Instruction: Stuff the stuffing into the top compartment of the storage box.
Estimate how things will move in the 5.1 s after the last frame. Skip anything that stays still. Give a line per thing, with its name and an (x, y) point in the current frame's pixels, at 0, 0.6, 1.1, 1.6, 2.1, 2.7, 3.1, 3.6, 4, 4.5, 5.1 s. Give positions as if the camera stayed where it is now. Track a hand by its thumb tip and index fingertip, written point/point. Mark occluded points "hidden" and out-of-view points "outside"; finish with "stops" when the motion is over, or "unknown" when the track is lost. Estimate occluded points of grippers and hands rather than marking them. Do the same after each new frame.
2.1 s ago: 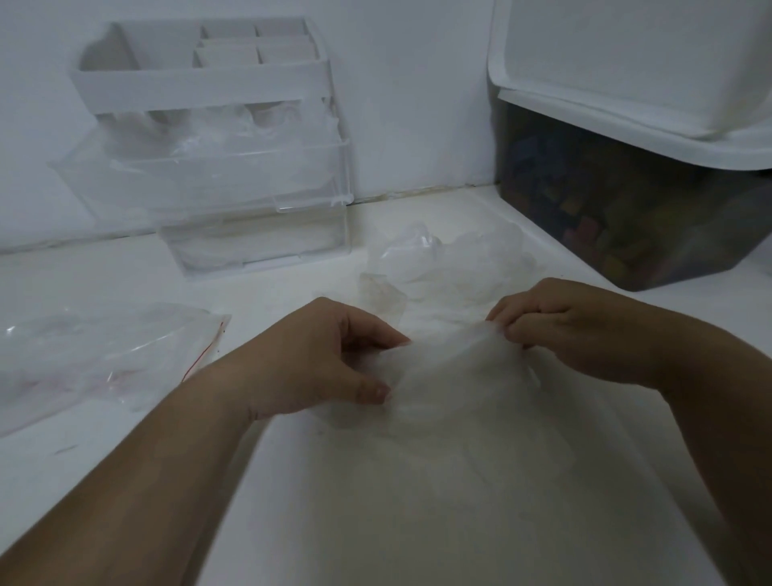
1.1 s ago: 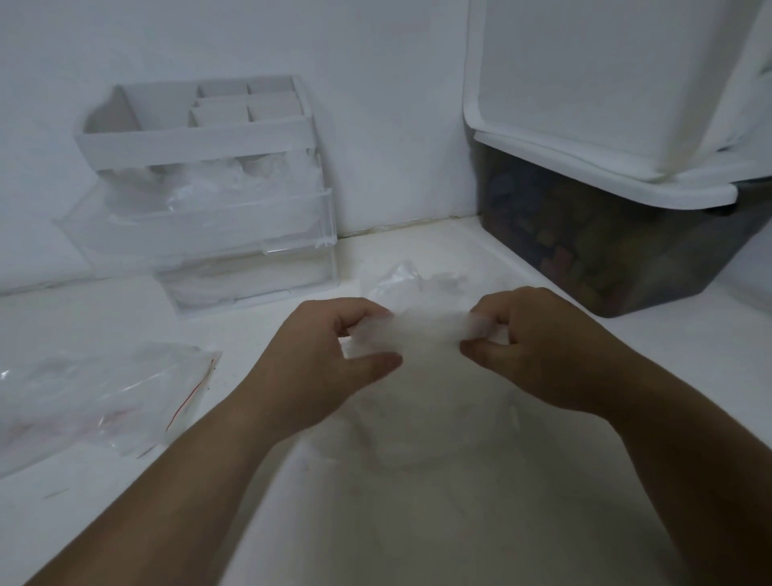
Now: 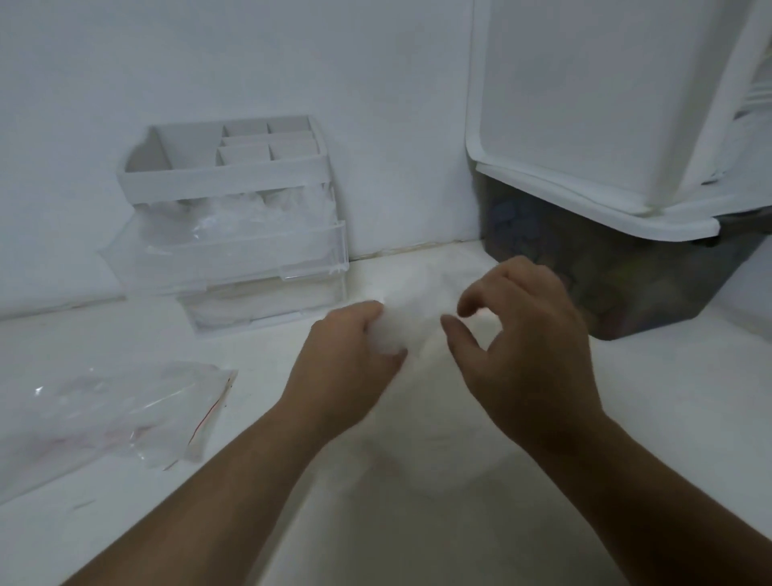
thin translucent plastic stuffing: (416, 320) (290, 290) (355, 335) (370, 312) (338, 289) (310, 279) (337, 269) (346, 286) (338, 268) (352, 214) (288, 185)
left hand: (405, 336)/(395, 321) (258, 243)/(261, 209) (346, 293)/(345, 227) (346, 299)/(306, 236) (272, 248)/(272, 264) (237, 230)/(252, 243) (261, 232)/(278, 234) (293, 248)/(305, 274) (332, 284)/(309, 286) (203, 222)/(186, 179) (222, 144)/(212, 138)
right hand: (438, 317)/(457, 318) (392, 369)/(395, 335) (347, 268)/(313, 281) (412, 260)/(395, 267) (393, 251)/(396, 295) (380, 293)/(395, 324) (353, 249)/(364, 246) (356, 234)/(359, 252) (371, 283)/(370, 281) (382, 187)/(392, 188) (337, 159)/(320, 136)

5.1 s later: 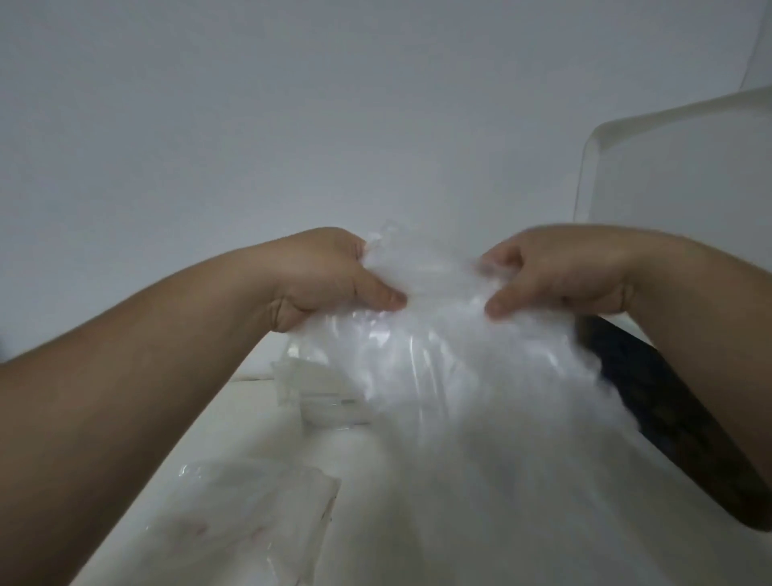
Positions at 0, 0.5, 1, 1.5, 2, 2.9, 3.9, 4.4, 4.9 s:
thin translucent plastic stuffing: (446, 344) (366, 323) (355, 362) (379, 352) (382, 349) (380, 362) (371, 358) (411, 347) (370, 350)
thin translucent plastic stuffing: (520, 501) (520, 501) (520, 501) (520, 501) (520, 501) (520, 501) (520, 501) (520, 501) (535, 547)
left hand: (401, 309)/(397, 307) (346, 328)/(328, 322) (350, 303)/(358, 301) (334, 355)/(362, 322) (334, 354)/(346, 348) (339, 364)/(360, 354) (346, 363)/(346, 357) (418, 355)/(365, 384) (506, 496)/(463, 465)
right hand: (489, 326)/(475, 305) (387, 335)/(371, 330) (369, 350)/(353, 349) (420, 348)/(402, 347) (437, 322)/(395, 328) (406, 381)/(392, 342) (379, 362)/(416, 371) (484, 328)/(482, 337) (546, 524)/(577, 491)

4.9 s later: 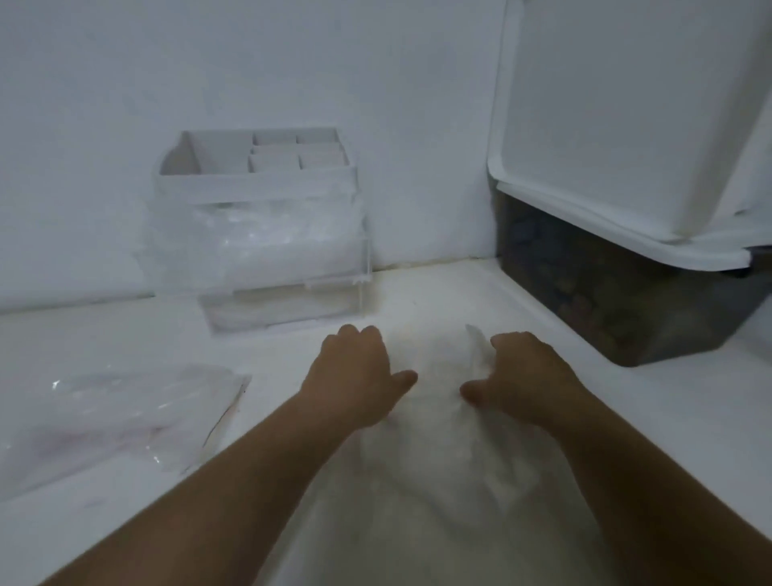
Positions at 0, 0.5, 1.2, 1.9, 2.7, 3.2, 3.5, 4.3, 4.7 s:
thin translucent plastic stuffing: (440, 405) (440, 357) (408, 355) (464, 377) (396, 333) (396, 338) (398, 315) (397, 334) (393, 314)
left hand: (414, 366)/(377, 347) (433, 388)/(405, 342) (373, 359)/(379, 359) (443, 404)/(448, 348) (342, 317)/(364, 325) (354, 323)/(373, 322) (367, 315)/(384, 310) (366, 299)/(383, 303) (339, 292)/(365, 314)
right hand: (452, 386)/(484, 358) (462, 345)/(458, 339) (476, 358)/(476, 360) (480, 342)/(476, 340) (514, 369)/(521, 364) (450, 319)/(465, 332) (420, 262)/(431, 272) (399, 278)/(437, 292) (430, 253)/(429, 232)

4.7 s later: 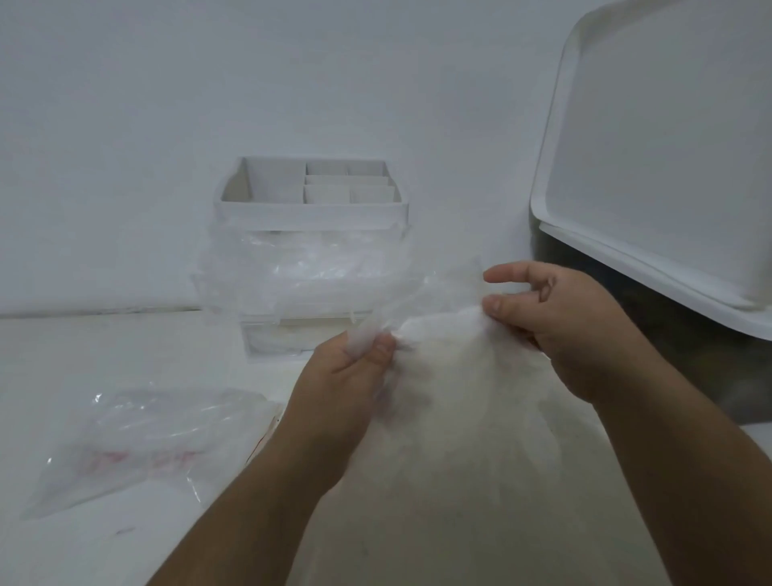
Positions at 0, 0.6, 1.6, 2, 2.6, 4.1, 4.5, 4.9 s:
thin translucent plastic stuffing: (446, 362) (409, 352) (399, 350) (457, 319) (464, 293) (301, 233) (310, 243) (318, 243)
left hand: (390, 333)/(416, 359) (372, 295)/(366, 333) (385, 310)/(409, 308) (481, 172)/(439, 309) (469, 195)/(466, 207) (243, 192)/(253, 154) (251, 219)/(277, 222) (304, 258)/(308, 278)
right hand: (482, 298)/(481, 276) (480, 359)/(474, 353) (428, 311)/(436, 325) (488, 267)/(506, 305) (568, 191)/(521, 228) (325, 276)/(313, 267) (333, 277)/(317, 280) (325, 286)/(308, 287)

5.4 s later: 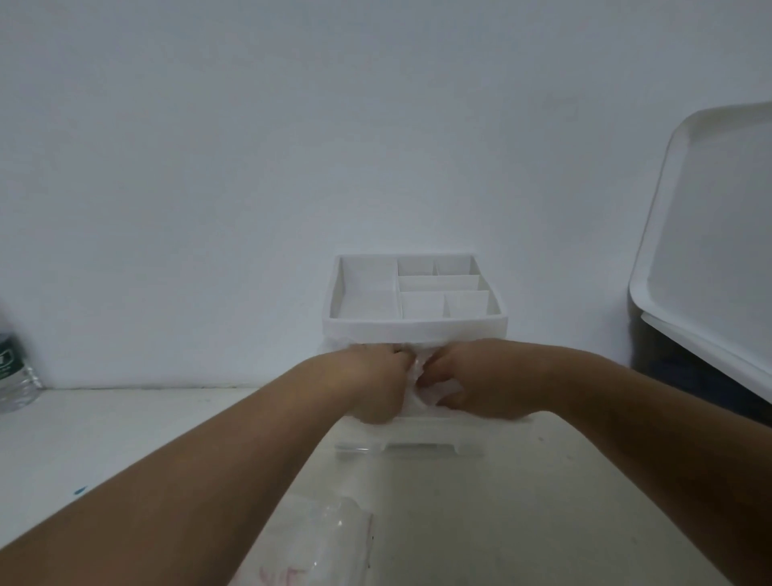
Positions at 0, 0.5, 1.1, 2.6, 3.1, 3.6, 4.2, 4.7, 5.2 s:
thin translucent plastic stuffing: (417, 387) (416, 388) (412, 376) (496, 384) (470, 391) (436, 375) (464, 380) (462, 374) hidden
clear plastic drawer: (416, 417) (416, 417) (416, 417) (416, 417) (416, 417) (416, 417) (416, 417) (416, 417) (419, 376)
left hand: (389, 393)/(409, 355) (378, 370)/(391, 361) (378, 393)/(363, 390) (522, 437)/(498, 359) (456, 450)/(483, 355) (385, 424)/(360, 416) (455, 427)/(478, 390) (427, 425)/(451, 383) (358, 357)/(368, 355)
right hand: (437, 392)/(429, 397) (425, 401)/(402, 362) (442, 376)/(424, 355) (531, 407)/(494, 352) (526, 417)/(482, 381) (503, 413)/(460, 338) (481, 440)/(468, 385) (487, 416)/(469, 395) (484, 353)/(478, 355)

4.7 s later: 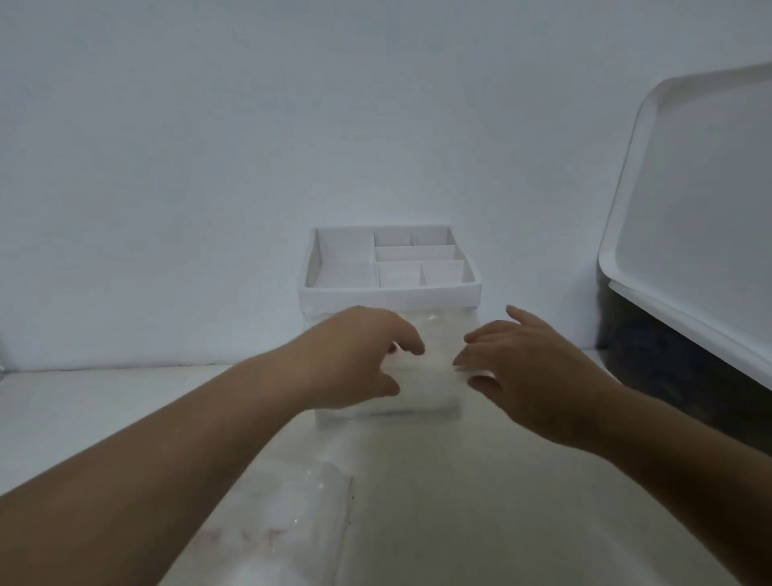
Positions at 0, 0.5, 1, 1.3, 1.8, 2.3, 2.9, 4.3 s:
clear plastic drawer: (413, 369) (394, 342) (389, 339) (392, 339) (391, 332) (385, 333) (385, 333) hidden
clear zip bag with red print: (268, 526) (268, 526) (268, 526) (268, 526) (268, 526) (268, 526) outside hidden
left hand: (402, 387)/(425, 347) (335, 326)/(345, 323) (324, 316)/(323, 330) (320, 320)/(317, 334) (319, 323)/(315, 284) (282, 335)/(250, 295) (266, 477)/(249, 499) outside
right hand: (460, 376)/(443, 359) (458, 318)/(452, 321) (464, 335)/(437, 315) (471, 324)/(455, 308) (460, 322)/(466, 283) (438, 351)/(452, 331) (373, 555)/(371, 534) outside

